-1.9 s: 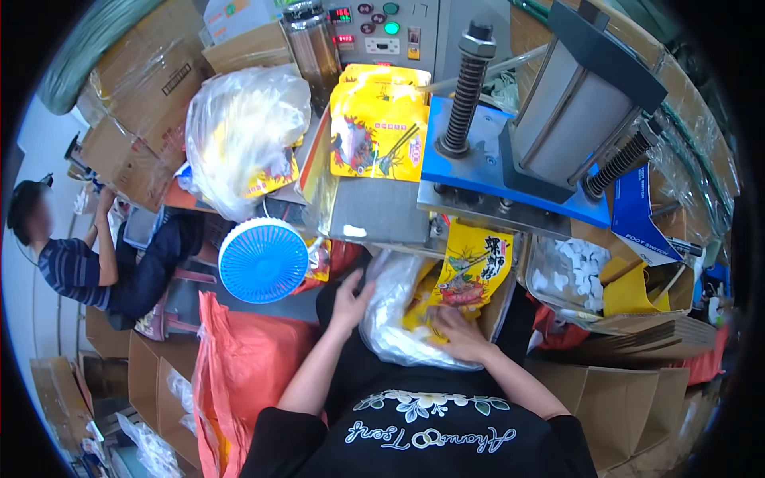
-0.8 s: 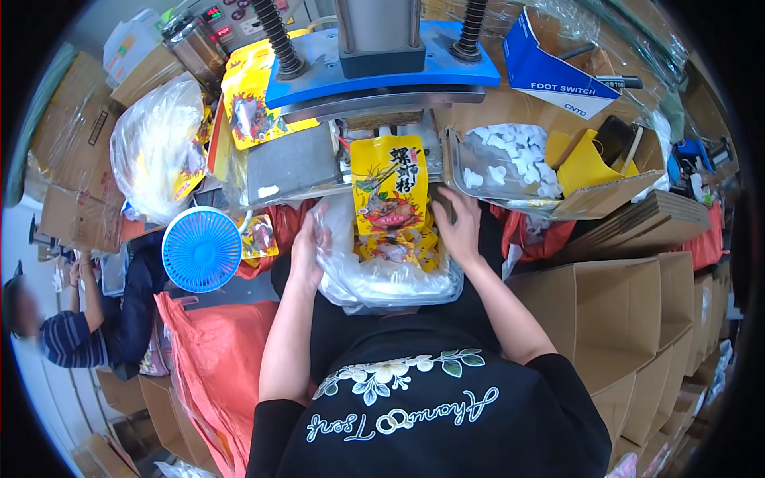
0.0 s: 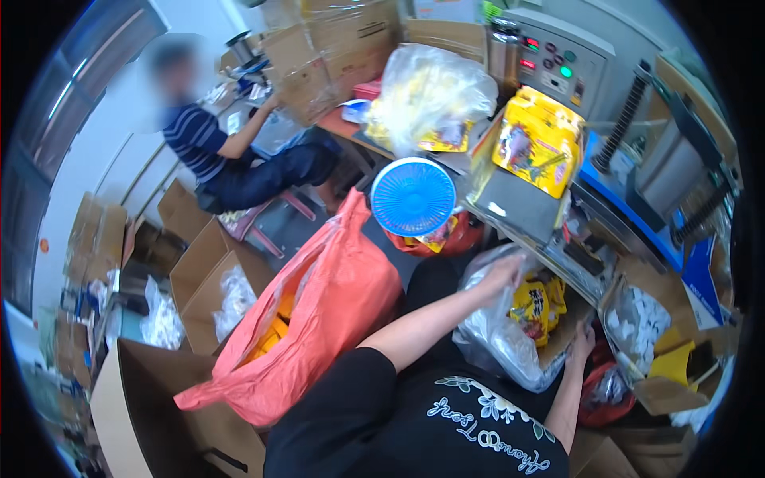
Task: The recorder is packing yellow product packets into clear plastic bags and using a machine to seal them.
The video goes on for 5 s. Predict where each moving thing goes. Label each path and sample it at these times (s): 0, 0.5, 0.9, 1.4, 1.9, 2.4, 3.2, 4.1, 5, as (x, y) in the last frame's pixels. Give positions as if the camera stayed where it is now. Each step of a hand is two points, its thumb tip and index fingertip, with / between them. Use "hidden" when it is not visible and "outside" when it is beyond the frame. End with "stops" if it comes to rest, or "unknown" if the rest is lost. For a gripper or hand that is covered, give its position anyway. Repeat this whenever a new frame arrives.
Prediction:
clear plastic bag of yellow pouches: (520, 317) (510, 313) (517, 315) (493, 305) (498, 299) (492, 294) (493, 309) stops
left hand: (514, 258)/(523, 259) (417, 240)/(429, 241) (431, 239)/(450, 242) (534, 348)/(550, 332) (542, 318)/(531, 335) (517, 338)/(525, 339) (522, 277)/(519, 289) (530, 306)/(528, 307) (511, 307)/(504, 305)
right hand: (575, 317)/(577, 314) (596, 384)/(597, 376) (602, 379)/(593, 378) (535, 338)/(532, 334) (543, 326)/(543, 320) (532, 316)/(530, 308) (550, 309)/(549, 310) (538, 315)/(536, 314) (533, 306)/(531, 307)

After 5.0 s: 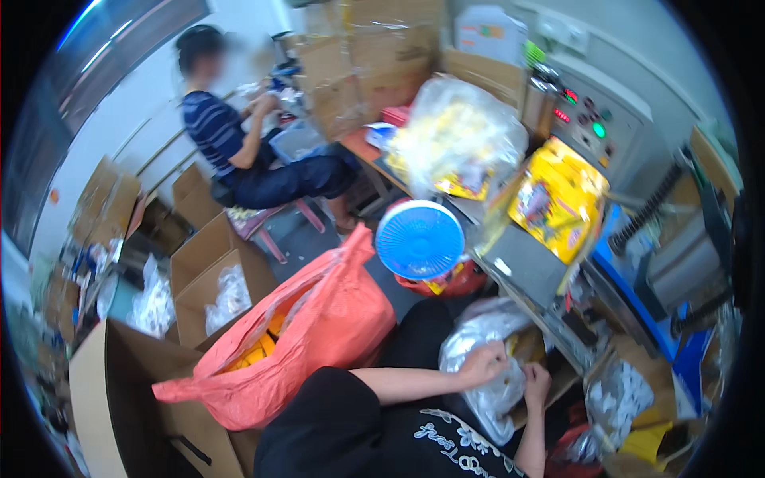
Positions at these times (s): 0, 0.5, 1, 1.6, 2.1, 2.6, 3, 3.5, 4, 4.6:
clear plastic bag of yellow pouches: (488, 358) (506, 374) (510, 383) (560, 391) hidden hidden hidden hidden hidden hidden
clear plastic liner bag: hidden hidden hidden hidden (510, 363) (510, 363) (510, 363) (484, 353) (512, 381) (517, 379)
left hand: (506, 364)/(500, 360) (530, 346)/(531, 343) (540, 320)/(532, 314) (545, 369)/(541, 367) (557, 380)/(559, 373) (548, 351)/(553, 342) (520, 325)/(526, 315) (426, 311)/(424, 308) (472, 420)/(491, 390) (515, 359)/(520, 351)
right hand: (528, 365)/(526, 365) (491, 404)/(491, 408) (472, 441)/(467, 446) outside unknown

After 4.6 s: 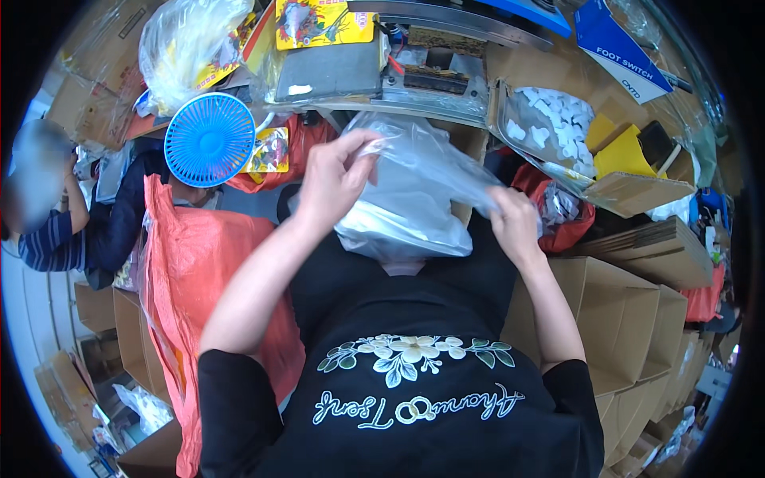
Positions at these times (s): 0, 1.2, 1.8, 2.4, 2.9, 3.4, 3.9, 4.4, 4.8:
clear plastic liner bag: (416, 182) (399, 199) (404, 213) (402, 206) (413, 192) (411, 199) (419, 207) (430, 216) (415, 223)
left hand: (382, 160)/(385, 150) (329, 167)/(327, 169) (359, 148)/(359, 142) unknown
right hand: (497, 210)/(491, 195) (489, 177)/(481, 178) (498, 175)/(505, 170) (496, 142)/(505, 138) (472, 158)/(481, 148) (485, 151)/(489, 149) (498, 160)/(506, 161) (461, 210)/(462, 207) (437, 175)/(443, 170)

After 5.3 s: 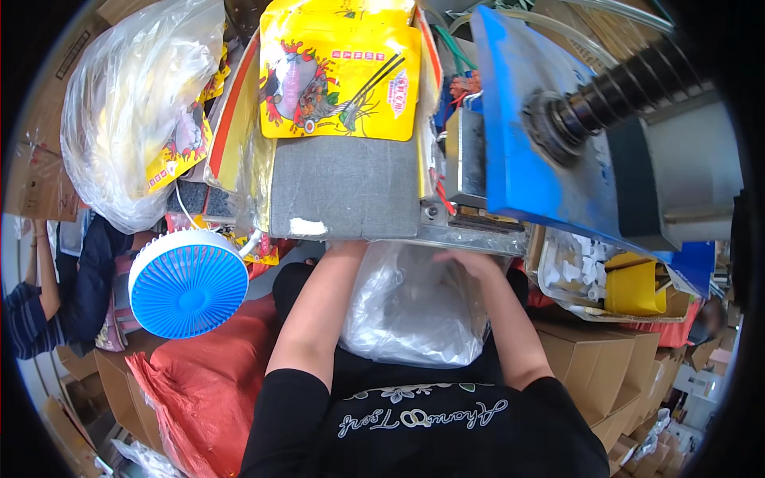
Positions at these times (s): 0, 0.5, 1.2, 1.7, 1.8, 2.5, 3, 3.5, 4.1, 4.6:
clear plastic liner bag: (416, 302) (409, 301) (416, 303) (435, 334) stops
yellow printed pouch: (339, 86) (339, 86) (339, 86) (326, 97) (332, 108) (365, 194) (453, 338) (507, 400) (566, 383) (535, 463)
white plastic spout: hidden hidden hidden hidden hidden hidden (555, 269) (491, 310) hidden hidden
left hand: (342, 186)/(364, 176) (350, 188)/(360, 178) (335, 267)/(338, 259) (373, 67)/(362, 38) (380, 79)/(371, 50) (371, 139)/(352, 105) (372, 248)/(375, 233) (434, 310)/(433, 302) (475, 231)/(474, 234) (436, 238)/(436, 235)
right hand: (436, 239)/(430, 236) (385, 267)/(384, 250) (418, 307)/(411, 296) (430, 323)/(424, 312) (434, 325)/(427, 314) (537, 291)/(536, 276) (552, 276)/(553, 260) (493, 312)/(496, 298) outside unknown

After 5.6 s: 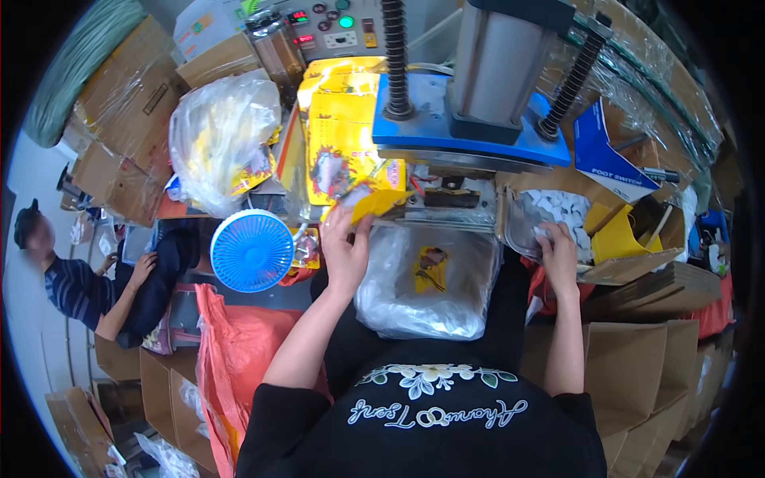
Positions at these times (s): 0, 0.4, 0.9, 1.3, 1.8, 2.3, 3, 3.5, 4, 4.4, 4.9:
yellow printed pouch: (368, 203) (443, 268) (450, 237) (449, 223) (449, 223) (449, 223) (449, 223) (449, 223) hidden hidden hidden
yellow printed pouch: (354, 171) (354, 171) (354, 171) (348, 175) (392, 227) (444, 250) (448, 222) (448, 222) (448, 222) (448, 222) hidden
yellow printed pouch: hidden hidden hidden hidden (351, 175) (351, 175) (354, 187) (416, 247) (450, 236) (447, 223) (447, 223)
yellow printed pouch: hidden hidden hidden hidden hidden hidden hidden (350, 173) (350, 173) (349, 173) (397, 231)
white plastic spout: (541, 233) (465, 254) (450, 181) hidden hidden hidden hidden hidden hidden hidden hidden
white plastic spout: hidden hidden hidden (537, 213) (521, 210) (457, 213) (452, 207) (448, 203) hidden hidden hidden
white plastic spout: hidden hidden hidden hidden hidden hidden (526, 202) (453, 245) (451, 179) hidden hidden
white plastic spout: hidden hidden hidden hidden hidden hidden hidden hidden hidden (534, 222) (503, 217)
left hand: (366, 217)/(365, 207) (425, 275)/(425, 271) (440, 215)/(443, 221) (409, 198)/(393, 184) (385, 243)/(383, 239) (436, 252)/(431, 256) (378, 218)/(368, 194) (409, 264)/(409, 257) (439, 214)/(441, 220) (397, 201)/(381, 181) (395, 248)/(394, 246)
right hand: (541, 236)/(543, 224) (473, 257)/(472, 241) (549, 213)/(558, 203) (537, 218)/(542, 206) (524, 219)/(527, 206) (482, 224)/(482, 206) (525, 209)/(527, 201) (461, 247)/(462, 235) (541, 214)/(547, 203) (535, 223)/(539, 213) (507, 224)/(508, 212)

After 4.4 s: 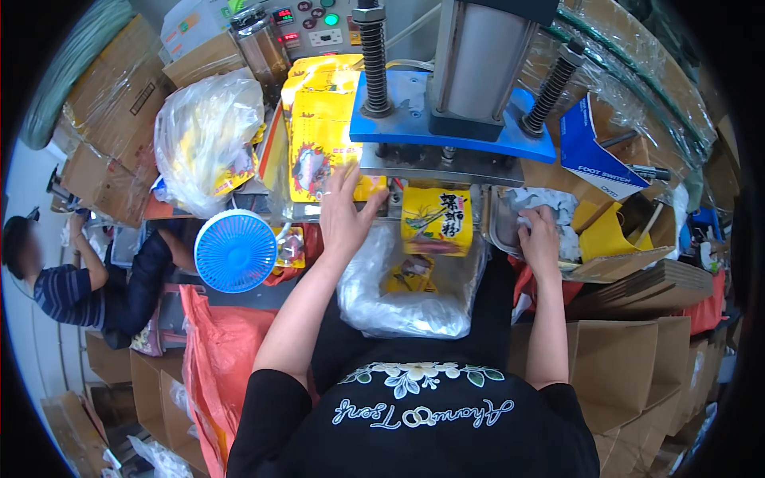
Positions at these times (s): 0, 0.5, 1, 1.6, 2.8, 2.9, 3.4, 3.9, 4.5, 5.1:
yellow printed pouch: (336, 172) (384, 231) (430, 244) (437, 221) hidden hidden hidden hidden hidden hidden
yellow printed pouch: hidden (336, 173) (336, 173) (335, 174) (434, 233) (434, 234) (440, 230) (440, 230) hidden hidden
yellow printed pouch: hidden hidden hidden hidden (335, 171) (335, 171) (336, 195) (405, 247) (436, 228) (437, 231)
yellow printed pouch: hidden hidden hidden hidden hidden hidden hidden (335, 170) (335, 170) (342, 194)
white plastic spout: (524, 222) (492, 217) (439, 200) hidden hidden hidden hidden hidden hidden hidden
white plastic spout: hidden hidden hidden hidden hidden hidden (513, 205) (464, 233) (436, 177) hidden
left hand: (384, 200)/(368, 180) (382, 248)/(381, 245) (423, 240)/(421, 242) (376, 200)/(362, 175) (426, 211)/(431, 216) (423, 209)/(425, 214) (336, 225)/(339, 210) (405, 262)/(404, 256) (426, 211)/(429, 216) (344, 221)/(343, 211)
right hand: (524, 223)/(528, 212) (495, 224)/(496, 212) (483, 219)/(485, 200) (532, 208)/(533, 206) (531, 202)/(535, 192) (524, 198)/(531, 188) (516, 215)/(518, 199) (468, 241)/(470, 227) (550, 208)/(557, 201) (529, 213)/(530, 205)

